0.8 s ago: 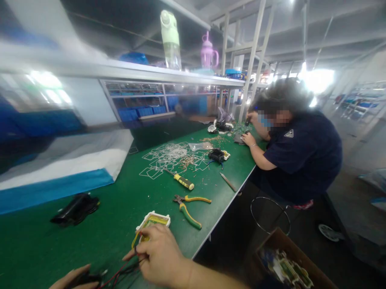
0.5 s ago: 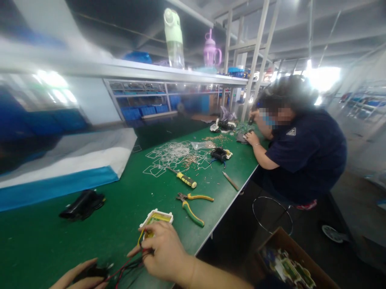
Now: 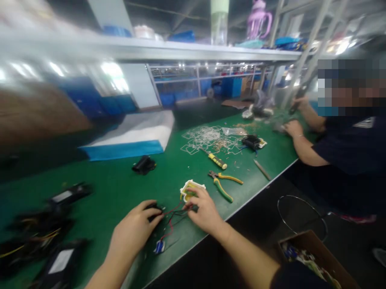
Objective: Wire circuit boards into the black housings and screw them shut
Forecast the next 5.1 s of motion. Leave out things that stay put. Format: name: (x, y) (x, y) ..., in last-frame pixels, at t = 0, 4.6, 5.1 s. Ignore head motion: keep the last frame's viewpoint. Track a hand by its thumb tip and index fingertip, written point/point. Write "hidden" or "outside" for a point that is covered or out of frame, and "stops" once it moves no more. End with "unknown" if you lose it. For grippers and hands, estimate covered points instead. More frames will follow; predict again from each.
white-cased circuit board with wires: (192, 190) (183, 209) (181, 207)
right hand: (189, 211)/(184, 210) (166, 210)/(166, 232) (162, 216)/(163, 240)

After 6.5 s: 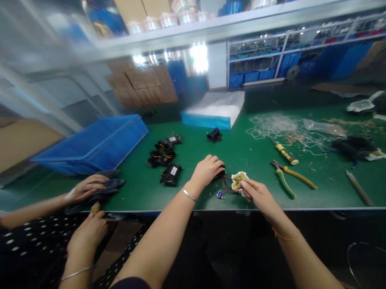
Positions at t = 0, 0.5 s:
black plastic housing: (220, 173) (207, 170)
left hand: (224, 168)/(222, 165) (210, 178)/(215, 161)
right hand: (241, 182)/(238, 189) (226, 188)/(227, 194)

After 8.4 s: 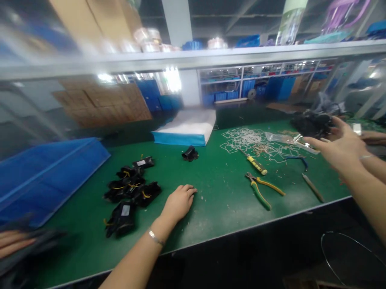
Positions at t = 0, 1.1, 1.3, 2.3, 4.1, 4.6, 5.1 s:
black housing with wires: (314, 125) (209, 188) (210, 184) (192, 190) (207, 193) (206, 194) (204, 196)
white-cased circuit board with wires: (306, 144) (223, 180) (221, 179) (222, 179) hidden hidden (216, 187)
left hand: (193, 195)/(197, 191) (218, 200)/(203, 174) (221, 195)/(206, 170) (202, 200)/(199, 181) (209, 197)/(209, 195) (209, 195)/(209, 190) (206, 197)/(206, 195)
right hand: (301, 141)/(330, 118) (229, 191)/(226, 172) (220, 189)/(222, 170) (222, 184)/(222, 174) unknown

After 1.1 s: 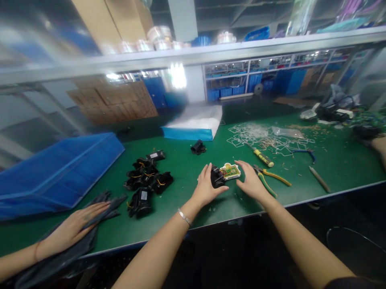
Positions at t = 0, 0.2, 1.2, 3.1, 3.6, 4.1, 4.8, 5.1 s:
black housing with wires: (217, 177) (218, 175) (202, 178) (216, 182) (214, 183) (213, 185) (211, 182) (210, 181)
white-cased circuit board with wires: (231, 171) (229, 171) (229, 170) hidden hidden (224, 177) stops
yellow-green cutting pliers: (268, 178) (268, 178) (268, 178) (268, 178) (268, 178) (268, 178) (268, 178) (261, 176)
left hand: (226, 189)/(211, 165) (229, 184)/(214, 162) (212, 188)/(208, 171) (218, 186)/(218, 184) (217, 184)/(217, 180) (215, 186)/(215, 184) (211, 184)/(210, 182) (212, 185)/(210, 182)
right hand: (237, 181)/(233, 163) (228, 179)/(229, 162) (230, 175)/(230, 166) unknown

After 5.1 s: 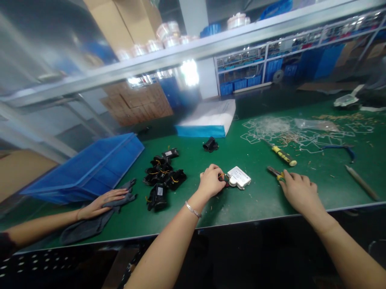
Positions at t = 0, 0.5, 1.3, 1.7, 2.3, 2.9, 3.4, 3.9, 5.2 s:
yellow-green cutting pliers: (280, 176) (246, 198) (238, 197) (237, 195) (241, 196) (240, 197) (238, 197) (236, 195) (286, 172)
left hand: (224, 183)/(223, 180) (224, 182)/(223, 178) (223, 182)/(221, 179) (225, 183)/(221, 175) (226, 188)/(220, 172) (225, 189)/(223, 175) stops
right hand: (281, 180)/(284, 172) (243, 196)/(237, 192) (235, 194)/(230, 189) (234, 194)/(229, 187) (234, 195)/(229, 188) (234, 196)/(229, 190) (234, 194)/(230, 188) (230, 192)/(231, 197) (280, 176)/(284, 164)

